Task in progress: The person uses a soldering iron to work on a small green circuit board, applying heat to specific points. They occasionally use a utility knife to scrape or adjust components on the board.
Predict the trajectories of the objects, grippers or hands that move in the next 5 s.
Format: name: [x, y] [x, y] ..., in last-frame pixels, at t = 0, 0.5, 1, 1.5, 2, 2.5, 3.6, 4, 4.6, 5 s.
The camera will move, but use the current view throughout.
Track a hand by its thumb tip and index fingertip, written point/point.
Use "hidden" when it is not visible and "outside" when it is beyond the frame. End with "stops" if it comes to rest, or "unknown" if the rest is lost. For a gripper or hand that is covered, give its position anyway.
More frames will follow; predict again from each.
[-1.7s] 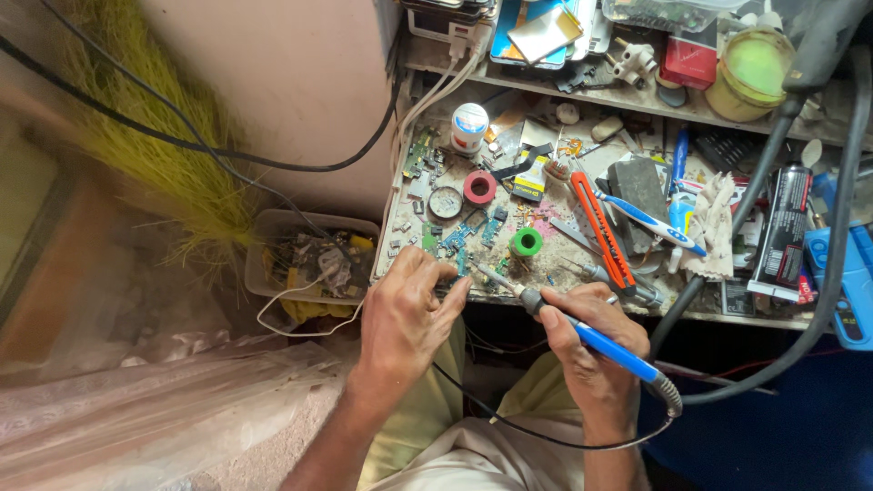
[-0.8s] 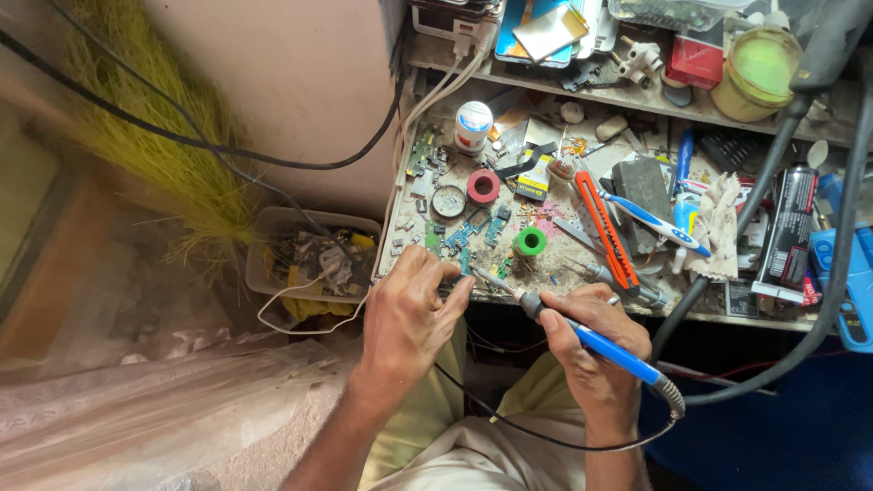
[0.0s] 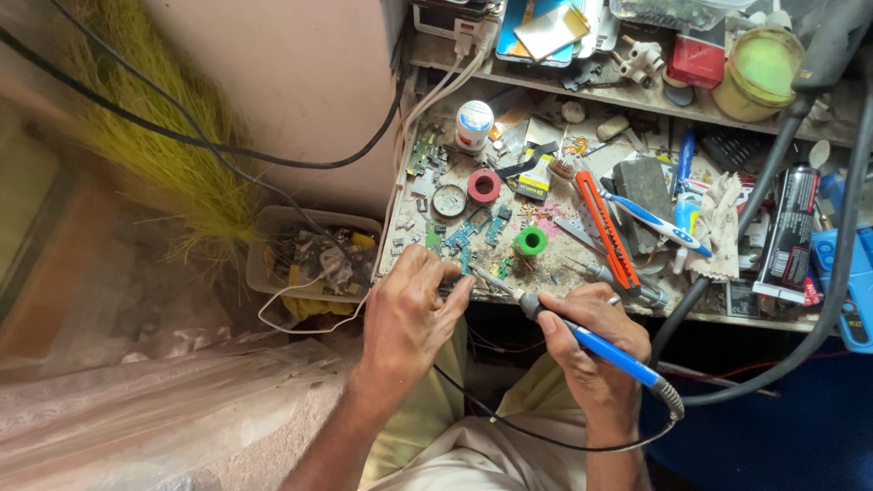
blue-handled soldering iron: [578, 331] [577, 331] [575, 328] [575, 328] [577, 327] [578, 328] [578, 324] [586, 325] [593, 328] [604, 369]
right hand: [542, 318]/[547, 294] [541, 316]/[548, 293] [541, 314]/[546, 291] [541, 311]/[548, 288] [543, 312]/[549, 289] [543, 312]/[549, 288] [544, 309]/[549, 286] [552, 307]/[555, 286] [562, 312]/[560, 290] [586, 375]/[601, 347]

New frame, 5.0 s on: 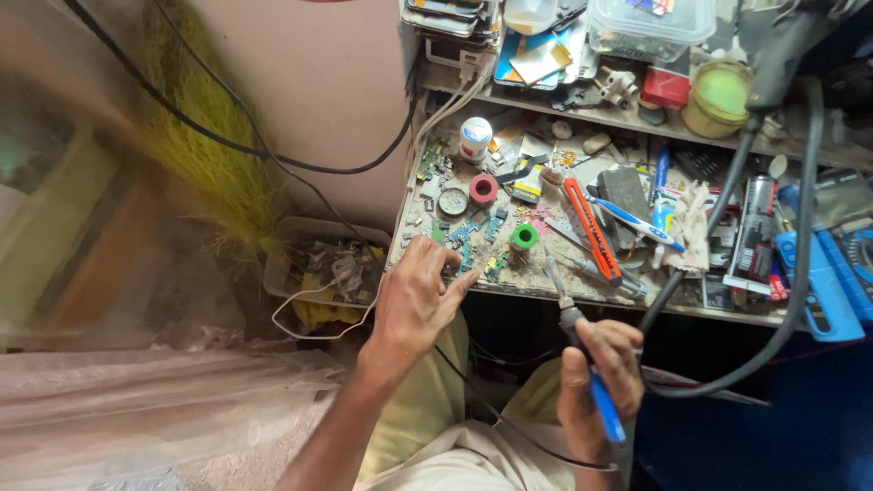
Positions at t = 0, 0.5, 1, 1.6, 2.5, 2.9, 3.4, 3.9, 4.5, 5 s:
blue-handled soldering iron: [581, 341] [560, 372] [587, 351] [583, 316] [573, 305] [571, 306] [563, 315] [573, 316] [613, 300] [609, 248]
left hand: [474, 278]/[454, 263] [475, 278]/[456, 265] [474, 272]/[457, 262] [470, 266]/[458, 257] [472, 269]/[459, 258] [473, 267]/[456, 257] [472, 268]/[457, 259] [470, 267]/[455, 261] [516, 254]/[504, 241] [506, 212]/[497, 205]
right hand: [566, 346]/[579, 323] [546, 355]/[555, 334] [563, 329]/[583, 312] [555, 294]/[551, 282] [545, 284]/[543, 273] [542, 286]/[540, 273] [534, 295]/[537, 281] [543, 295]/[542, 280] [589, 285]/[597, 267] [587, 242]/[595, 223]

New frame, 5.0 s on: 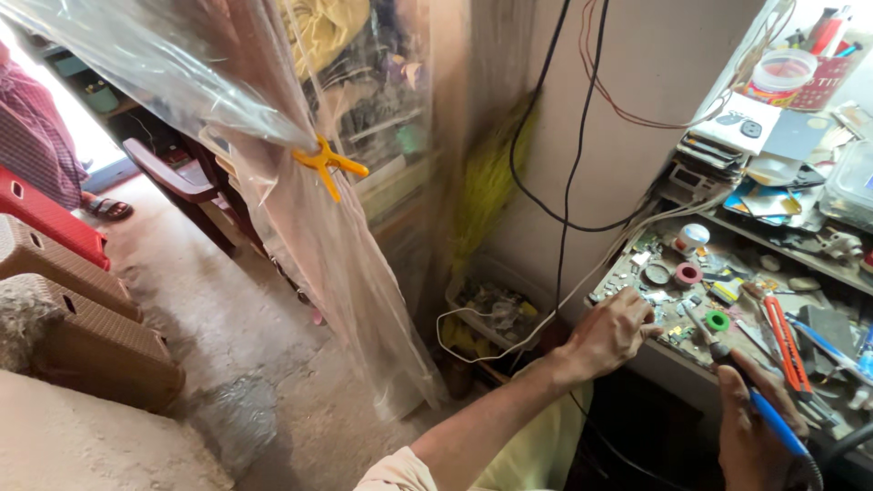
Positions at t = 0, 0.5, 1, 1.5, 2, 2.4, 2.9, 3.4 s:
blue-handled soldering iron: [747, 386] [706, 387] [696, 392] [688, 386] [689, 383] [690, 381] [690, 378] [735, 414]
left hand: [651, 327]/[646, 318] [604, 322]/[603, 315] [605, 330]/[606, 319] [600, 324]/[604, 311] [599, 325]/[604, 311] [600, 324]/[605, 311] [600, 324]/[606, 311] [629, 340]/[629, 331]
right hand: [728, 374]/[736, 361] [684, 365]/[690, 348] [669, 371]/[674, 357] [660, 364]/[666, 349] [662, 363]/[668, 348] [662, 362]/[666, 345] [664, 359]/[668, 343] [714, 382]/[722, 366]

